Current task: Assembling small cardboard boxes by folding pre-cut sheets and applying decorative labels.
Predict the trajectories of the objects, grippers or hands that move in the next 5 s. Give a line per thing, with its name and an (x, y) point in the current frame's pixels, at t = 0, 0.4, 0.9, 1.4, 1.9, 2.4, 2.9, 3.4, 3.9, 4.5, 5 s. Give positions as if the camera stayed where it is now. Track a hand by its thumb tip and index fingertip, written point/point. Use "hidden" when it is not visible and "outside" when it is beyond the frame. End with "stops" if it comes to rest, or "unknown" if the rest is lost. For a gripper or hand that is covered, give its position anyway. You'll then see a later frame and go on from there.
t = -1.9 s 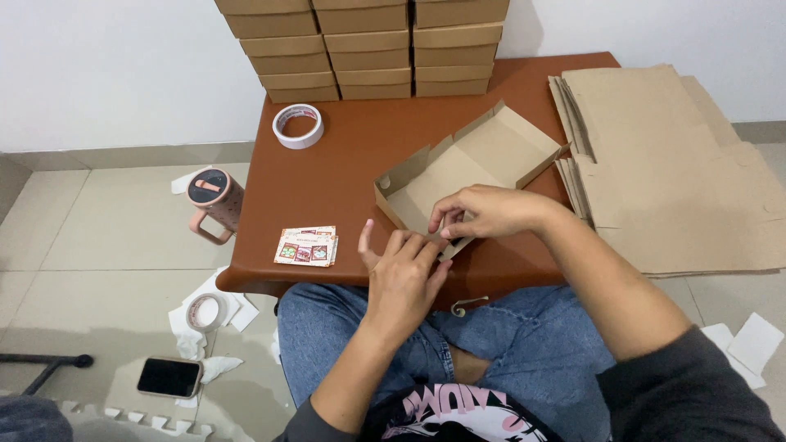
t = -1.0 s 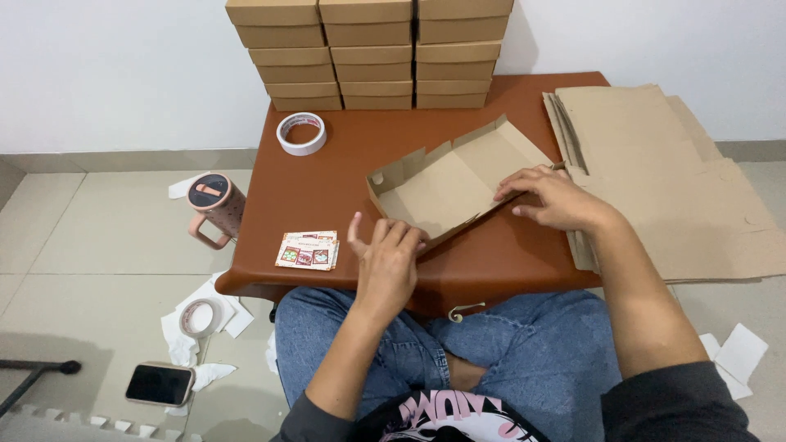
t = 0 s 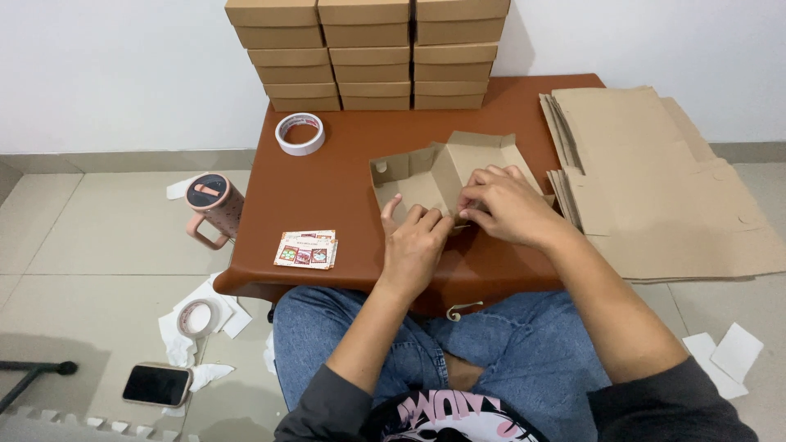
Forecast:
brown cardboard box with hinged lid: (447, 179) (440, 179) (444, 178) (450, 183) (447, 180) (456, 179) (464, 203) (462, 206) (459, 198) stops
left hand: (445, 224)/(445, 228) (449, 220)/(451, 229) (453, 223)/(450, 236) (450, 221)/(446, 231) (450, 224)/(447, 235) (457, 230)/(448, 217) (412, 233)/(449, 216) (423, 240)/(424, 232) (438, 235)/(436, 230) (417, 222)/(414, 219) (422, 223)/(418, 220)
right hand: (469, 218)/(471, 214) (461, 215)/(466, 213) (461, 216)/(468, 216) (459, 220)/(468, 217) (464, 222)/(467, 224) (467, 218)/(461, 219) (513, 208)/(494, 207) (478, 273)/(473, 267) (472, 247)/(465, 240) (480, 251)/(477, 256) (478, 258)/(467, 258)

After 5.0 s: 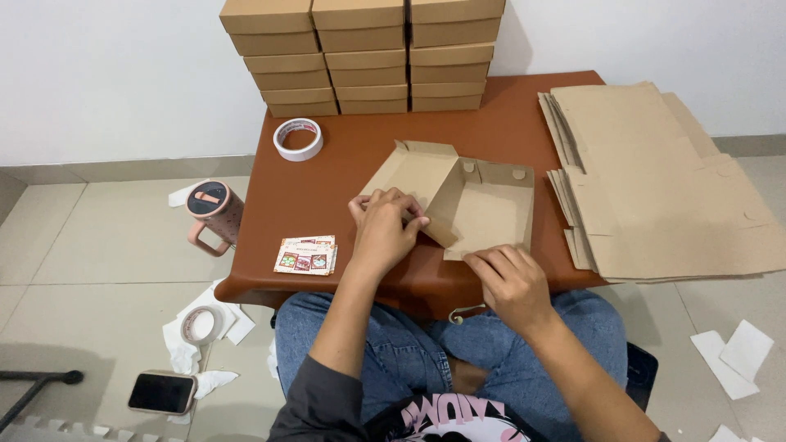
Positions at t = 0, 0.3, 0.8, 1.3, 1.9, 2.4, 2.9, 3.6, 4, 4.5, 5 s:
brown cardboard box with hinged lid: (457, 200) (466, 198) (469, 197) (471, 197) (452, 193) (449, 193) (449, 196) (439, 212) (445, 209) (451, 209) (452, 208)
left hand: (423, 224)/(419, 221) (444, 228)/(442, 227) (459, 226)/(450, 226) (461, 228)/(456, 227) (447, 253)/(443, 229) (452, 244)/(448, 236) (459, 239)/(455, 238) (388, 278)/(385, 275) (394, 271)/(399, 262) (393, 260)/(394, 257) (399, 258)/(397, 258)
right hand: (480, 257)/(468, 258) (463, 246)/(459, 247) (464, 244)/(465, 253) (463, 242)/(465, 252) (479, 240)/(469, 232) (461, 231)/(451, 229) (472, 244)/(471, 240) (481, 237)/(472, 226) (435, 266)/(430, 270) (417, 273)/(415, 276) (409, 268)/(413, 275)

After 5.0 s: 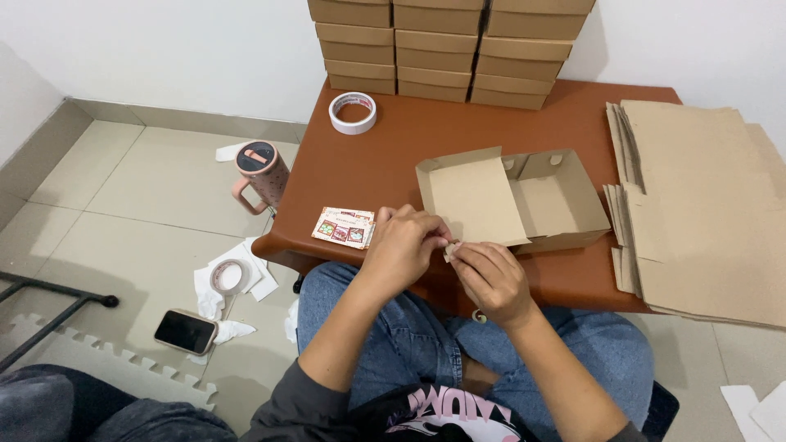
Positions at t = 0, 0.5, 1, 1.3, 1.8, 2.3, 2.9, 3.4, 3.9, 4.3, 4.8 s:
brown cardboard box with hinged lid: (508, 203) (509, 203) (508, 205) (508, 198) (515, 188) (510, 186) (522, 201) (507, 231) (535, 202) (544, 201) (547, 202)
left hand: (443, 244)/(442, 244) (444, 244)/(442, 243) (444, 245)/(441, 247) (450, 268)/(453, 246) (461, 266)/(448, 244) (463, 258)/(450, 247) (460, 254)/(454, 258) (417, 258)/(449, 244) (524, 255)/(531, 259) (546, 267)/(548, 267) (560, 275)/(559, 279)
right hand: (453, 256)/(456, 263) (454, 255)/(457, 262) (450, 256)/(456, 265) (461, 252)/(462, 255) (465, 225)/(460, 229) (464, 241)/(474, 247) (476, 258)/(473, 257) (542, 306)/(541, 313) (629, 255)/(605, 240) (573, 281)/(576, 279) (581, 278)/(584, 277)

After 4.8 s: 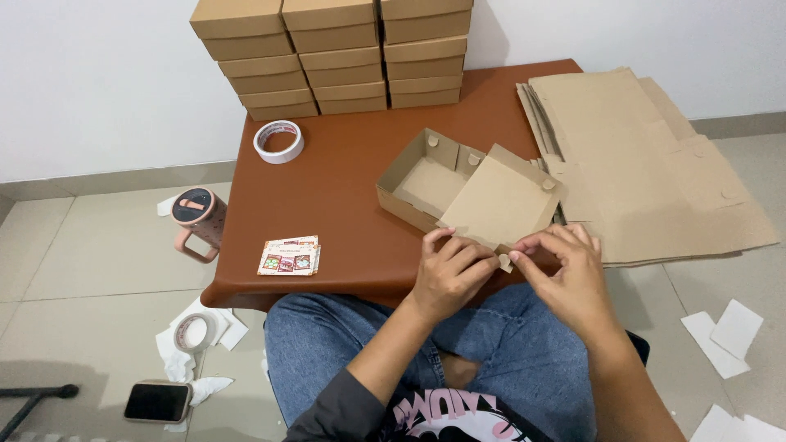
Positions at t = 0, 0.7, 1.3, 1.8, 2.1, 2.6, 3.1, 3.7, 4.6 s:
brown cardboard box with hinged lid: (469, 194) (468, 195) (464, 195) (464, 191) (454, 193) (451, 188) (426, 195) (420, 193) (418, 196)
stack of printed labels: (289, 257) (289, 257) (289, 257) (289, 257) (289, 257) (289, 257) (289, 257) (289, 257) (277, 275)
left hand: (495, 259)/(495, 263) (497, 262)/(492, 276) (499, 262)/(491, 274) (494, 264)/(499, 251) (495, 262)/(497, 250) (486, 246)/(486, 218) (441, 261)/(445, 253) (395, 260)/(405, 247) (278, 297)/(271, 261)
right hand: (516, 257)/(518, 256) (515, 265)/(516, 262) (519, 262)/(518, 266) (519, 259)/(521, 261) (516, 254)/(518, 256) (519, 247)/(515, 247) (483, 255)/(455, 217) (468, 257)/(470, 241) (304, 291)/(296, 257)

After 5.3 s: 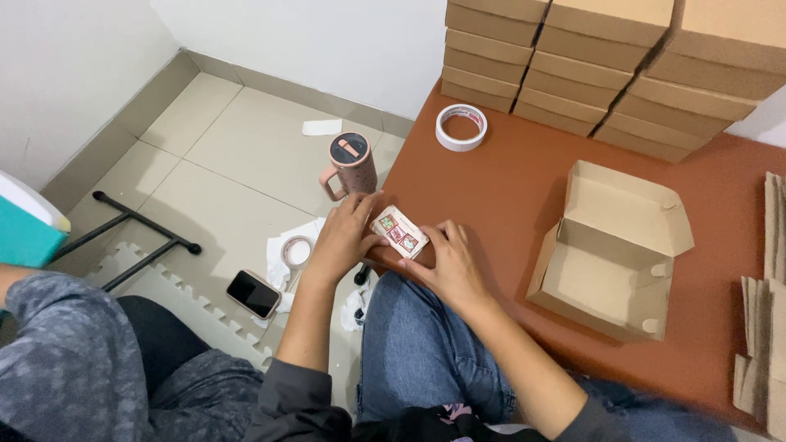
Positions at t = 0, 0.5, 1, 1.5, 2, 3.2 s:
stack of printed labels: (399, 232) (403, 229) (398, 226) (399, 226) (400, 223) (415, 225)
single printed label: hidden hidden hidden (399, 220) (400, 218) (510, 273)
left hand: (387, 246)/(382, 194) (380, 218)/(374, 200) (396, 253)/(369, 203) (398, 255)/(376, 206) (399, 247)/(378, 216) (491, 283)/(477, 263)
right hand: (406, 265)/(422, 233) (423, 251)/(416, 224) (415, 226)/(405, 229) (416, 226)/(411, 229) (415, 226)/(412, 228) (531, 282)/(552, 251)

